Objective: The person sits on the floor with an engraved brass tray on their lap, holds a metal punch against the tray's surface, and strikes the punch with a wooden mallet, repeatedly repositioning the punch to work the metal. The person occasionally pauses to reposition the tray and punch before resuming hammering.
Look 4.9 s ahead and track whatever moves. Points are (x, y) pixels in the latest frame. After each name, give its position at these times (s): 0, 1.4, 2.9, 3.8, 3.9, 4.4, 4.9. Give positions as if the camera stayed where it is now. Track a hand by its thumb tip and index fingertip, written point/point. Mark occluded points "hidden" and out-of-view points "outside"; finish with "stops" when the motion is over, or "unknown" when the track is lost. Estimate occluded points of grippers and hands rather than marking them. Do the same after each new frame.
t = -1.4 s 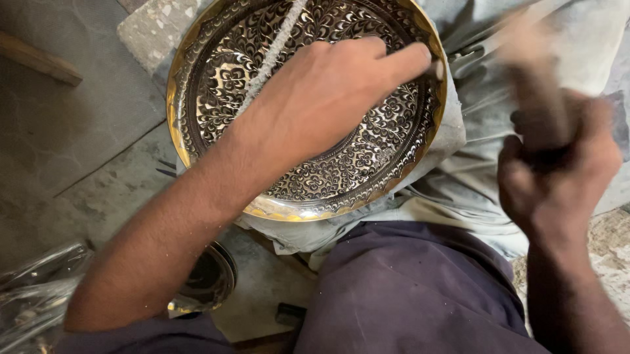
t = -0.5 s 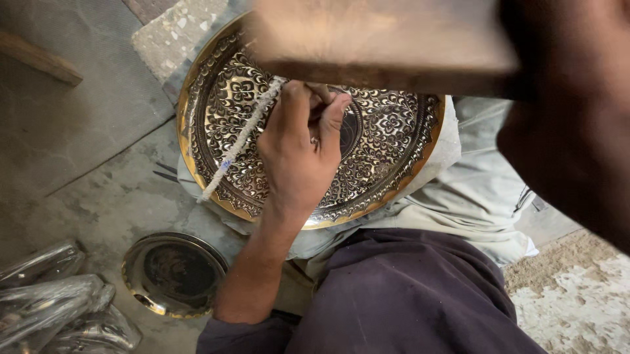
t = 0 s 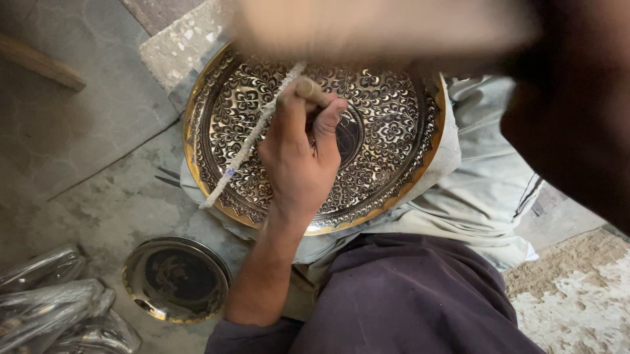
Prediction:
wooden mallet stick: (433, 25) (593, 96) (472, 81) (590, 61) (512, 92) (536, 147) (592, 82)
metal punch: (313, 93) (393, 84) hidden (386, 95) (394, 103) (431, 125) (359, 100)
left hand: (340, 102)/(321, 96) (372, 104)/(394, 65) (349, 114)/(331, 97) (380, 115)/(385, 77) (380, 120)/(401, 84) (384, 126)/(414, 116) (373, 124)/(357, 92)
right hand: (512, 74)/(503, 34) (534, 145)/(581, 105) (547, 91)/(518, 53) (562, 105)/(556, 67) (559, 114)/(553, 78) (496, 181)/(523, 156) (535, 127)/(557, 105)

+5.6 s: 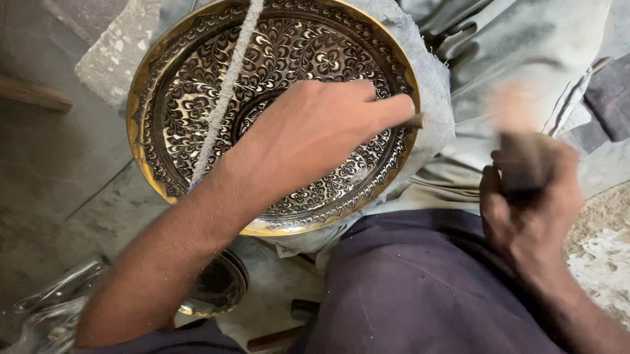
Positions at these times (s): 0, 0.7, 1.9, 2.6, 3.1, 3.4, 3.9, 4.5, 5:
wooden mallet stick: (522, 152) (502, 143) (556, 36) outside outside outside outside outside outside
metal punch: (411, 121) (418, 121) (263, 214) (276, 97) (280, 96) (276, 98) (269, 101) hidden hidden
left hand: (372, 119)/(390, 109) (383, 115)/(407, 105) (284, 206)/(272, 206) (285, 83)/(281, 92) (292, 80)/(290, 93) (299, 79)/(294, 89) (290, 83)/(287, 91) (297, 83)/(289, 87) (296, 87)/(288, 88)
right hand: (501, 182)/(519, 147) (501, 174)/(533, 140) (520, 48)/(536, 20) (552, 8)/outside outside outside outside outside outside

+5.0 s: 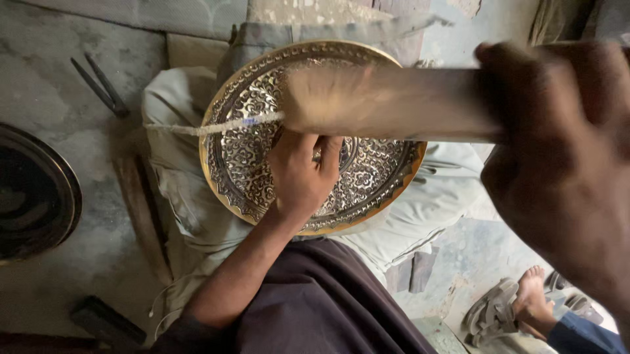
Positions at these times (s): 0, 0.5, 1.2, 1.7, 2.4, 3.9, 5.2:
wooden mallet stick: (443, 103) (504, 84) (500, 89) (464, 90) (457, 113) (421, 118) (445, 136)
left hand: (341, 126)/(333, 122) (352, 137)/(340, 133) (348, 138)/(336, 128) (349, 141)/(340, 126) (346, 140)/(335, 127) (338, 152)/(325, 146) (334, 154)/(328, 145)
right hand: (520, 116)/(491, 66) (529, 135)/(525, 87) (504, 129)/(492, 89) (494, 121)/(477, 87) (486, 123)/(474, 95) (472, 141)/(462, 107) (489, 152)/(471, 103)

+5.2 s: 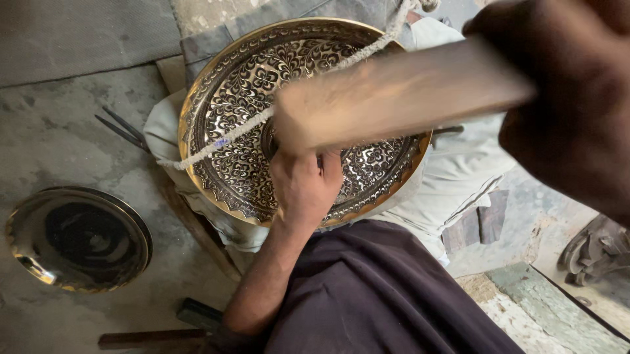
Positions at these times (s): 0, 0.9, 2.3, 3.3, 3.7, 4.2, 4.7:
wooden mallet stick: (453, 84) (483, 60) (444, 50) (468, 65) (451, 21) (476, 14) (458, 67)
metal punch: hidden hidden (315, 128) (329, 131) (316, 127) (321, 126) (326, 127)
right hand: (520, 85)/(474, 33) (510, 71)/(472, 27) (484, 96)/(477, 21) (486, 51)/(476, 27) (464, 93)/(450, 15) (483, 73)/outside (491, 86)/(486, 13)

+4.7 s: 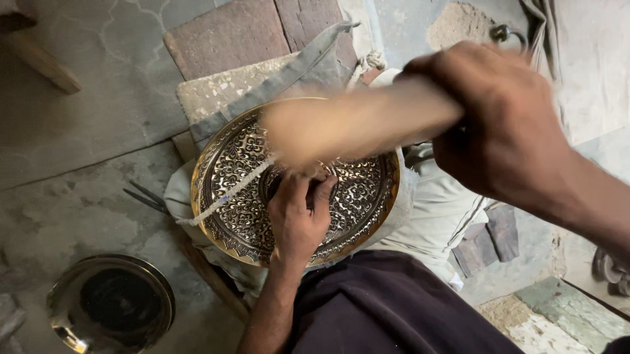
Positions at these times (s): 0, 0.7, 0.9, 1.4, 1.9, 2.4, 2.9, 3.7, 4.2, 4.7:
wooden mallet stick: (404, 113) (410, 140) (409, 148) (426, 167) (384, 163) (386, 151) (413, 134) (482, 106) (479, 115) (435, 164)
metal punch: (315, 172) hidden hidden hidden hidden hidden (314, 180) (321, 178) (327, 180) (331, 185)
left hand: (333, 178)/(320, 171) (332, 177)/(320, 166) (330, 180)/(319, 174) (322, 183)/(315, 175) (319, 189)/(310, 189) (329, 189)/(314, 194) (334, 186)/(319, 177) (337, 184)/(324, 177) (340, 185)/(328, 175) (340, 189)/(332, 175)
right hand: (435, 123)/(410, 74) (450, 146)/(428, 100) (466, 157)/(437, 110) (472, 170)/(441, 130) (449, 175)/(412, 102) (412, 160)/(384, 112) (485, 136)/(418, 96) (471, 136)/(426, 99) (481, 146)/(449, 101) (484, 167)/(457, 123)

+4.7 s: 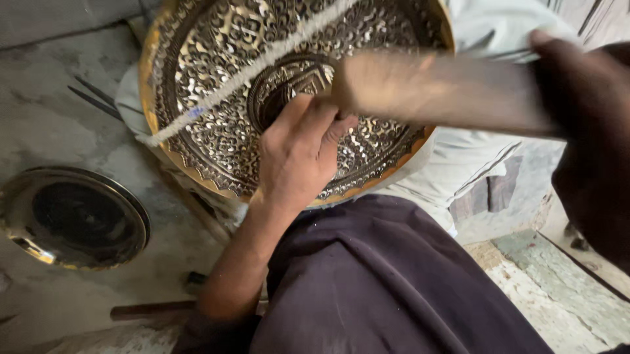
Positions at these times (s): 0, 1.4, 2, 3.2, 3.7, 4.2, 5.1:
wooden mallet stick: (492, 96) (447, 102) (452, 109) (425, 153) (474, 150) (461, 137) (478, 142)
metal punch: (342, 110) (358, 106) (370, 101) hidden hidden hidden (310, 70)
left hand: (352, 117)/(346, 96) (368, 119)/(368, 95) (357, 121)/(370, 98) (308, 137)/(312, 116) unknown
right hand: (558, 107)/(557, 33) (498, 156)/(495, 96) (479, 154)/(507, 100) (444, 194)/(450, 148) (450, 148)/(476, 123) (436, 144)/(482, 119) (452, 148)/(472, 133)

